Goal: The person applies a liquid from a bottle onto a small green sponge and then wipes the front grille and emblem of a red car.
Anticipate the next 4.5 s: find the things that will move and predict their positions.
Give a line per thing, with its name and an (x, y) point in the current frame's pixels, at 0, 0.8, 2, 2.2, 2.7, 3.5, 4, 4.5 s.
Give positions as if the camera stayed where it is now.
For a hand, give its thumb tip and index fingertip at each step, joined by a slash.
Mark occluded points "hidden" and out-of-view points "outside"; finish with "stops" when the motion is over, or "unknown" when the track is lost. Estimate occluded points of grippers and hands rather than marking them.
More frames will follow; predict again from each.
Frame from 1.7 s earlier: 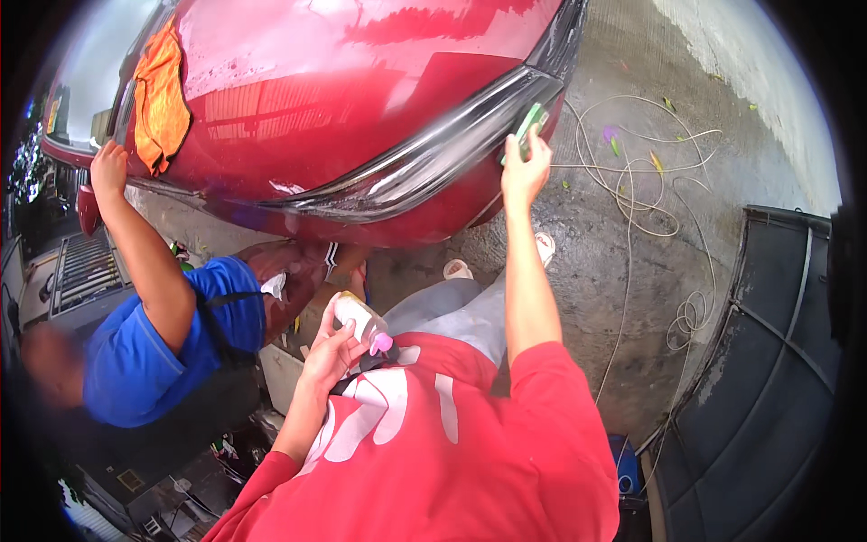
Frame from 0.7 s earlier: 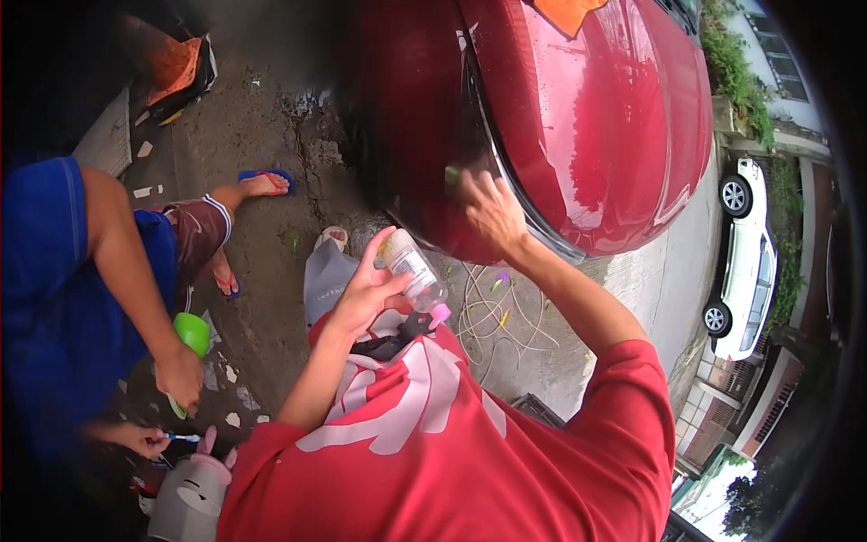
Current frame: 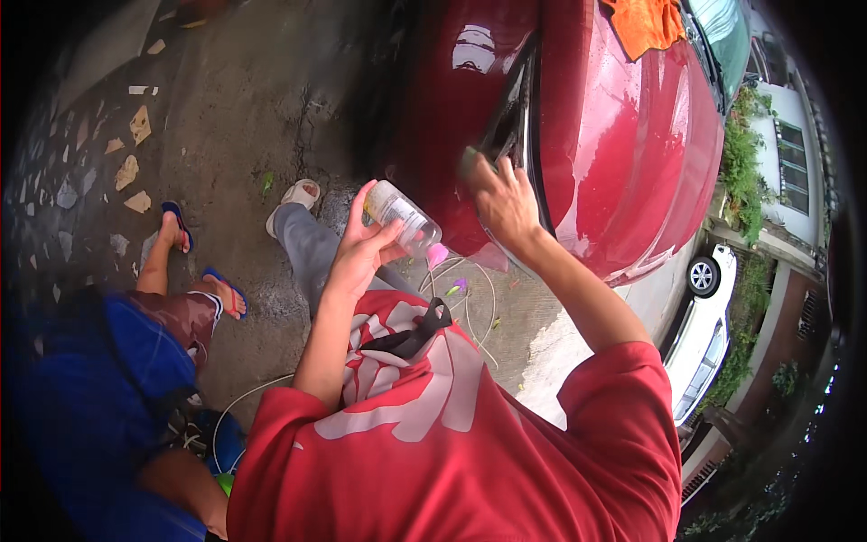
clear bottle with pink cap: (404, 221) (358, 106) (418, 207) (422, 205) (386, 198) (344, 82) (349, 48) (424, 125)
green and black sponge: (470, 165) (494, 98) (513, 233) (523, 241) (488, 201) (506, 77) (476, 147) (521, 255)
left hand: (399, 222)/(377, 183) (359, 97)/(364, 65) (430, 208)/(423, 158) (434, 210)/(426, 154) (399, 198)/(393, 152) (346, 64)/(361, 46) (354, 33)/(376, 23) (438, 122)/(452, 103)
right hand: (487, 199)/(488, 193) (463, 118)/(492, 102) (493, 243)/(513, 235) (508, 256)/(527, 248) (464, 208)/(489, 206) (485, 114)/(499, 90) (454, 170)/(469, 146) (508, 237)/(522, 254)

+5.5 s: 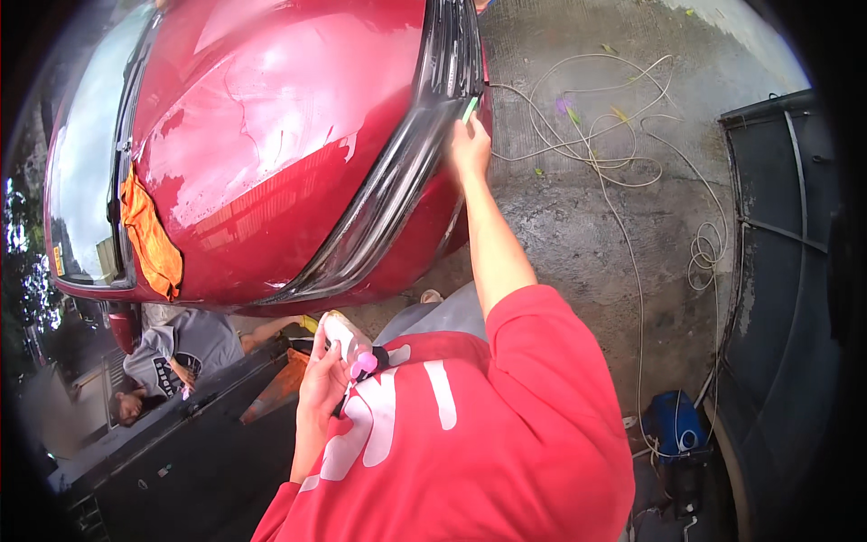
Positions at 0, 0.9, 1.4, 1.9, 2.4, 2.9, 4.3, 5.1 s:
clear bottle with pink cap: (347, 340) (355, 341) (336, 364) (295, 379) (299, 381) (404, 349) (733, 84) hidden
green and black sponge: (469, 111) (444, 118) (401, 213) (318, 290) (389, 268) (557, 382) (737, 143) outside
left hand: (335, 345)/(330, 315) (344, 345)/(337, 313) (322, 372)/(320, 342) (284, 386)/(282, 359) (291, 390)/(289, 360) (395, 360)/(389, 316) (744, 103)/(700, 47) unknown
right hand: (455, 131)/(472, 118) (431, 136)/(444, 114) (393, 234)/(398, 205) (341, 301)/(324, 296) (419, 294)/(400, 281) (555, 385)/(568, 370) (752, 136)/(729, 130) outside

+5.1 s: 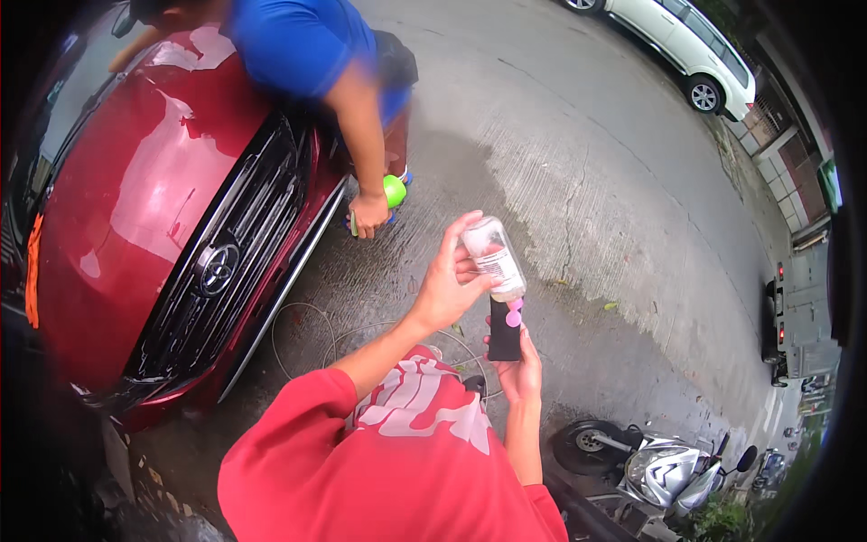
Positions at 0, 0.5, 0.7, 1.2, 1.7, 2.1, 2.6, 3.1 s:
clear bottle with pink cap: (494, 259) (430, 214) (396, 264) (348, 434) (332, 540) outside outside outside
green and black sponge: (505, 329) (483, 216) (461, 217) (326, 389) (311, 525) outside outside outside
left hand: (496, 282)/(474, 215) (430, 208)/(400, 215) (388, 262)/(373, 256) (341, 424)/(329, 427) (313, 534)/(320, 540) outside outside outside
right hand: (522, 333)/(502, 319) (494, 202)/(478, 211) (463, 203)/(453, 217) (315, 376)/(317, 388) (297, 521)/(309, 525) (261, 510)/(265, 506) outside outside

